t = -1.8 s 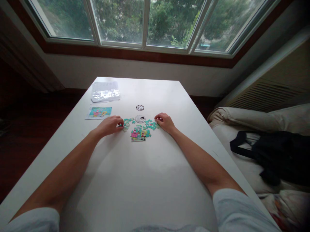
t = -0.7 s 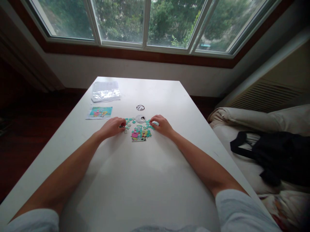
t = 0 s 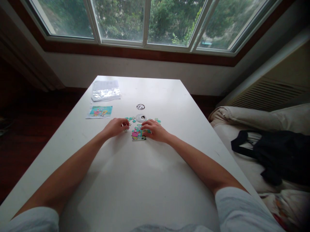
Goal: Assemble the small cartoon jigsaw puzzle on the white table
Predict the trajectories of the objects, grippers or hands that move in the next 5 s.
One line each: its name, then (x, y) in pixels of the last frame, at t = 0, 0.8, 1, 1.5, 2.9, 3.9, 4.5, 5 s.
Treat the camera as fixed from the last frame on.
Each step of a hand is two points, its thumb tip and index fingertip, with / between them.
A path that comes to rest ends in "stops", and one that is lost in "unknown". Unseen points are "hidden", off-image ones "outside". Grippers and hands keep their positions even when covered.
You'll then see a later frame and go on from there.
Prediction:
left hand: (129, 127)/(128, 128) (131, 131)/(131, 131) (131, 131)/(131, 131) (132, 131)/(132, 131) (135, 132)/(135, 133) (136, 133)/(139, 134) stops
right hand: (144, 134)/(141, 131) (143, 136)/(139, 132) (143, 136)/(139, 132) (144, 136)/(141, 132) (146, 135)/(148, 133) (154, 121)/(153, 122) (154, 123)/(152, 122) (153, 124)/(152, 122)

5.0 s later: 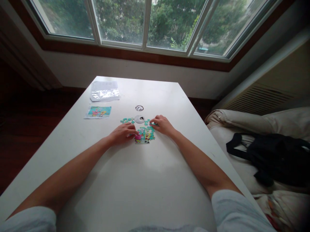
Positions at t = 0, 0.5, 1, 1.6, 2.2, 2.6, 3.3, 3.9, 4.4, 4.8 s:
small teal puzzle piece: hidden (154, 124) (151, 122) (141, 126) (144, 127) (142, 132) (141, 132) (141, 132) hidden hidden
left hand: (135, 135)/(139, 136) (136, 133)/(138, 134) (133, 128)/(135, 130) (136, 129)/(136, 130) (137, 128)/(138, 127) (136, 129)/(135, 129) (137, 130)/(136, 131) (136, 131)/(136, 131) (137, 132)/(138, 132) (137, 134)/(139, 134)
right hand: (152, 125)/(150, 124) (153, 126)/(153, 124) (152, 123)/(150, 122) (142, 129)/(142, 128) (144, 127)/(146, 127) (143, 133)/(143, 133) (142, 135)/(141, 134) (141, 135)/(141, 134) (153, 122)/(152, 123) (153, 126)/(151, 125)

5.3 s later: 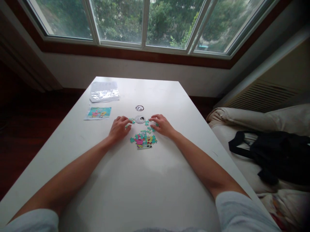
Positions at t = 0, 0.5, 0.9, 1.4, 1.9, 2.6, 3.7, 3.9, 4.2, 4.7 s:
left hand: (131, 125)/(132, 124) (133, 130)/(136, 123) (127, 129)/(136, 125) (125, 126)/(127, 127) (131, 130)/(131, 128) (130, 132)/(130, 131) (130, 129)/(131, 129) (130, 129)/(131, 128) (130, 129)/(132, 128) (130, 132)/(132, 130)

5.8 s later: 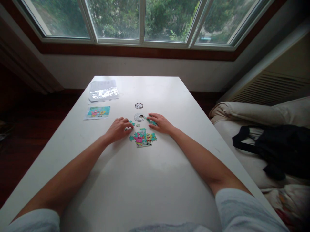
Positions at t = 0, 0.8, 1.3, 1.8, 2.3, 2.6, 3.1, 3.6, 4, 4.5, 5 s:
small pale green puzzle piece: (132, 128) (133, 133) (135, 142) (136, 144) (137, 145) (137, 145) (135, 146) (135, 146) (135, 146) hidden hidden
left hand: (131, 130)/(133, 129) (133, 133)/(131, 133) (133, 145)/(132, 144) (134, 145)/(132, 145) (137, 145)/(132, 146) (138, 144)/(131, 145) (136, 134)/(132, 137) (134, 130)/(137, 128) (136, 130)/(138, 127) (140, 135)/(142, 134) (141, 140)/(145, 140)
right hand: (150, 126)/(146, 119) (149, 127)/(146, 119) (147, 130)/(143, 122) (144, 136)/(139, 127) (144, 136)/(139, 126) (144, 137)/(139, 126) (144, 131)/(141, 126) (145, 128)/(141, 125) (145, 127)/(141, 126) (146, 127)/(142, 126) (148, 128)/(146, 126)

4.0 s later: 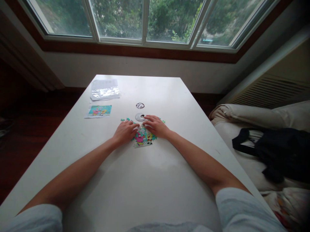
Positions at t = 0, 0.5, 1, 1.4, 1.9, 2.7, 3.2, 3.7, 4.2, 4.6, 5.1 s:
partly assembled cartoon jigsaw puzzle: (143, 138) (144, 138) (145, 137) (142, 134) (141, 131) (141, 131) (141, 131) (141, 132) (144, 135) (143, 133) (141, 132)
small teal puzzle piece: hidden hidden (148, 125) (147, 127) (147, 132) (147, 132) hidden hidden hidden hidden hidden
left hand: (137, 129)/(139, 127) (141, 134)/(143, 133) (142, 139)/(146, 139) (140, 140)/(143, 135) (136, 136)/(140, 132) (137, 137)/(140, 132) (137, 137)/(140, 132) (138, 137)/(141, 133) (140, 139)/(143, 137) (139, 133)/(142, 133) (137, 131)/(138, 131)
right hand: (146, 127)/(142, 125) (147, 127)/(144, 126) (149, 128)/(147, 125) (148, 126)/(148, 126) (148, 132)/(148, 132) (148, 134)/(149, 134) (146, 134)/(147, 133) (153, 119)/(153, 121) (156, 119)/(156, 118) (156, 120)/(156, 119) (153, 121)/(153, 121)

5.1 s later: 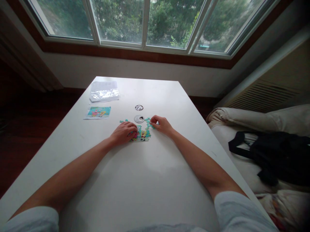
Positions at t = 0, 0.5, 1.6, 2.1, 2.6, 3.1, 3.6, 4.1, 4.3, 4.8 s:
partly assembled cartoon jigsaw puzzle: (140, 134) (139, 133) (139, 135) (139, 135) (139, 135) (139, 135) (139, 135) (140, 134) (141, 135) (144, 142)
small teal puzzle piece: (151, 123) (149, 123) (140, 129) (140, 129) (140, 129) (140, 130) (142, 127) (151, 125) (154, 121) (160, 117)
left hand: (136, 133)/(137, 133) (131, 131)/(135, 132) (139, 131)/(138, 132) (139, 130)/(137, 131) (140, 130)/(137, 132) (139, 130)/(138, 132) (138, 133)/(138, 134) (139, 140)/(145, 136) (139, 141)/(144, 137) (142, 146)/(146, 145)
right hand: (152, 124)/(152, 123) (150, 125)/(148, 122) (141, 131)/(143, 129) (141, 132)/(142, 129) (141, 132)/(142, 129) (141, 131)/(142, 130) (143, 129)/(143, 128) (151, 127)/(151, 126) (155, 121)/(155, 121) (162, 118)/(161, 116)

